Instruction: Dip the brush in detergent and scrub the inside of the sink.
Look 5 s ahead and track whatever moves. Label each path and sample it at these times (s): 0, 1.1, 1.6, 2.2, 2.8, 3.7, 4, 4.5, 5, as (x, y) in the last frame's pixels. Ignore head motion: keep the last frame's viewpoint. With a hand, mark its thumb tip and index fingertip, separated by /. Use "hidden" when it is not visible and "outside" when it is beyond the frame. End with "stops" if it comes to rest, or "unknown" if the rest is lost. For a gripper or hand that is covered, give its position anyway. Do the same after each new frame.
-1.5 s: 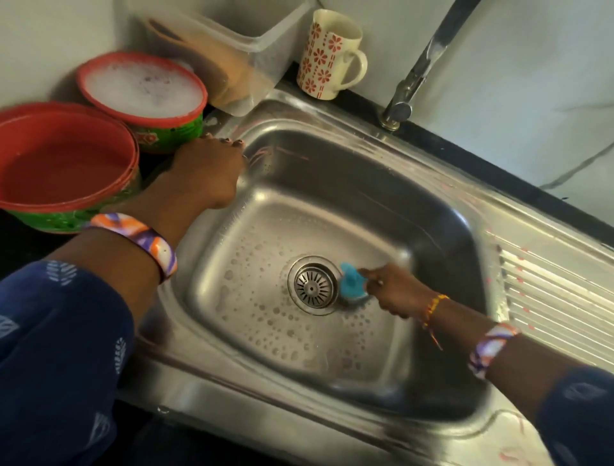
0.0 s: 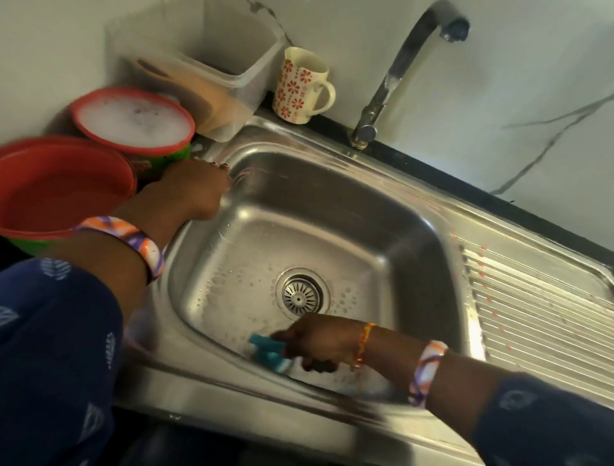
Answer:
blue dish brush: (274, 349) (379, 304) (339, 321) (275, 349) (171, 73) outside (147, 106) outside (237, 50)
left hand: (206, 192)/(222, 170) (212, 192)/(236, 169) (208, 190)/(229, 165) (211, 194)/(232, 173) (143, 156)/(127, 151) (139, 160)/(116, 164) (137, 159)/(121, 159) (138, 157)/(119, 159) (135, 166)/(121, 153)
right hand: (289, 352)/(274, 342) (384, 305)/(383, 301) unknown

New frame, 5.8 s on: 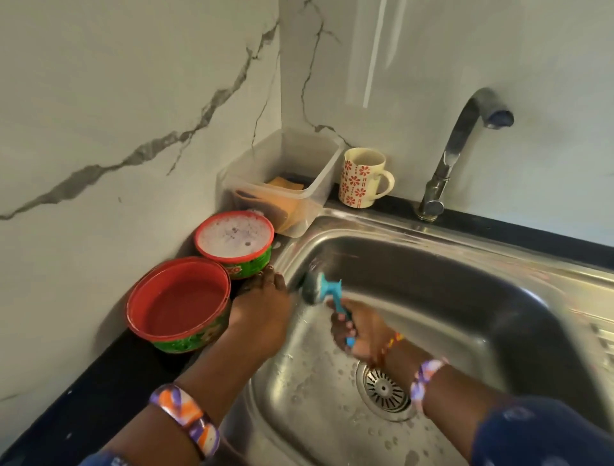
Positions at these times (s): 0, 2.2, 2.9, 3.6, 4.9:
blue dish brush: (334, 295) (361, 259) (336, 292) (330, 300) (337, 285)
left hand: (276, 303)/(279, 259) (275, 298)/(279, 288) (288, 297)/(295, 290) (278, 285)/(286, 278) (270, 287)/(276, 277)
right hand: (343, 305)/(333, 309) (351, 273)/(352, 266) (339, 294)/(338, 298) (335, 310)/(330, 317) (349, 299)/(352, 316)

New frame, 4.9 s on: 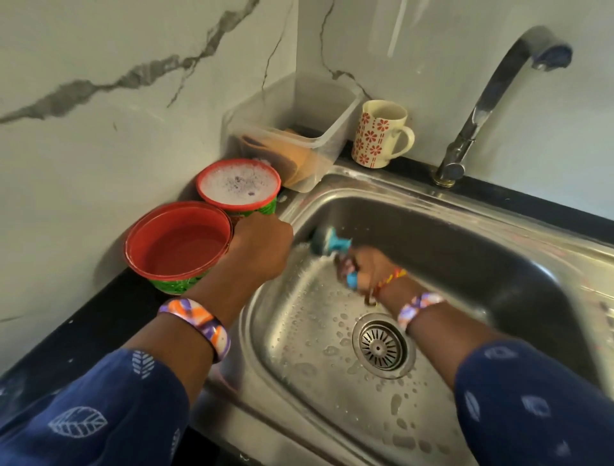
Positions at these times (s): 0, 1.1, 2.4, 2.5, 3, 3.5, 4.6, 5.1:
blue dish brush: (341, 249) (340, 249) (335, 254) (306, 329) (328, 265) (346, 236) (352, 216) (346, 238)
left hand: (274, 240)/(280, 232) (276, 226)/(279, 228) (273, 230)/(281, 229) (275, 228)/(285, 225) (286, 225)/(294, 222) (271, 251)/(271, 237) (275, 245)/(277, 229) (278, 246)/(282, 227)
right hand: (352, 263)/(353, 280) (342, 251)/(339, 257) (334, 274)/(336, 278) (312, 330)/(314, 338) (325, 288)/(326, 289) (331, 270)/(333, 264) (347, 233)/(336, 241) (343, 247)/(343, 246)

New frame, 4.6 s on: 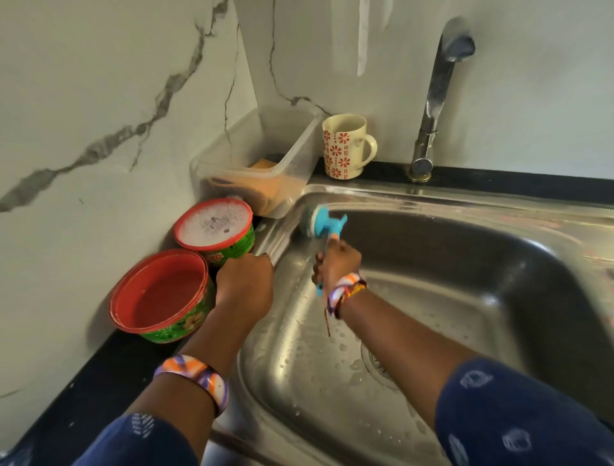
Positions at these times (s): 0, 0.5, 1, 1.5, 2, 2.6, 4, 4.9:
blue dish brush: (331, 231) (333, 252) (324, 265) (346, 252) (316, 302) (302, 337) (301, 357) (311, 375)
left hand: (260, 274)/(262, 258) (264, 274)/(266, 255) (270, 277)/(268, 257) (264, 272)/(266, 259) (260, 266)/(269, 260) (257, 270)/(266, 259) (220, 344)/(234, 314) (224, 339)/(235, 314)
right hand: (330, 248)/(319, 259) (333, 262)/(330, 262) (320, 263)/(332, 251) (339, 264)/(345, 247) (318, 313)/(312, 322) (312, 335)/(302, 349) (301, 354)/(303, 368) (312, 366)/(321, 380)

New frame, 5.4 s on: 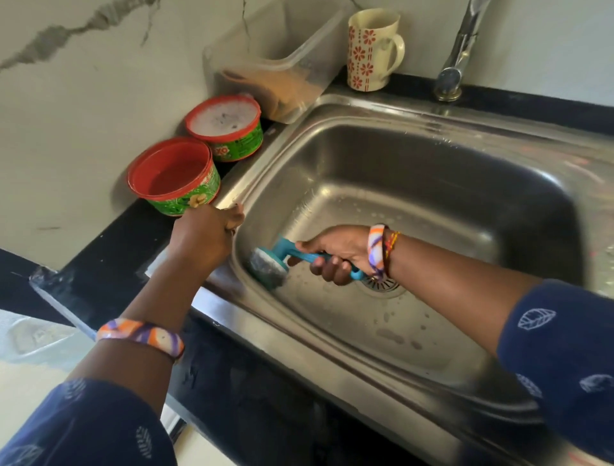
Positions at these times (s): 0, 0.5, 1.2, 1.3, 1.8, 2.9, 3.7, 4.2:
blue dish brush: (291, 254) (222, 63) (211, 79) (234, 73) (307, 269) (348, 292) (307, 274) (290, 259)
left hand: (228, 223)/(241, 207) (202, 131)/(200, 116) (204, 144)/(200, 142) (207, 149)/(203, 139) (233, 234)/(209, 210) (218, 236)/(208, 231) (231, 229)/(228, 242) (230, 240)/(225, 246)
right hand: (297, 253)/(299, 269) (231, 68)/(234, 84) (227, 70)/(232, 91) (240, 69)/(237, 84) (314, 266)/(311, 278) (349, 286)/(355, 303) (311, 274)/(323, 288) (342, 254)/(343, 276)

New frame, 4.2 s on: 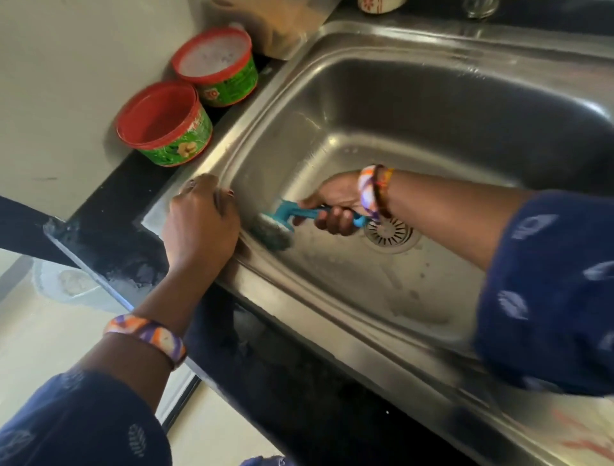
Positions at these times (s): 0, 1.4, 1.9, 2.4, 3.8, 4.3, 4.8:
blue dish brush: (293, 213) (288, 213) (289, 213) (289, 213) (426, 318) (219, 17) (206, 36)
left hand: (220, 190)/(217, 197) (214, 203)/(225, 189) (212, 201)/(221, 186) (214, 201)/(219, 191) (297, 233)/(288, 232) (225, 110)/(223, 96) (209, 92)/(209, 81)
right hand: (347, 208)/(347, 231) (301, 212)/(305, 227) unknown

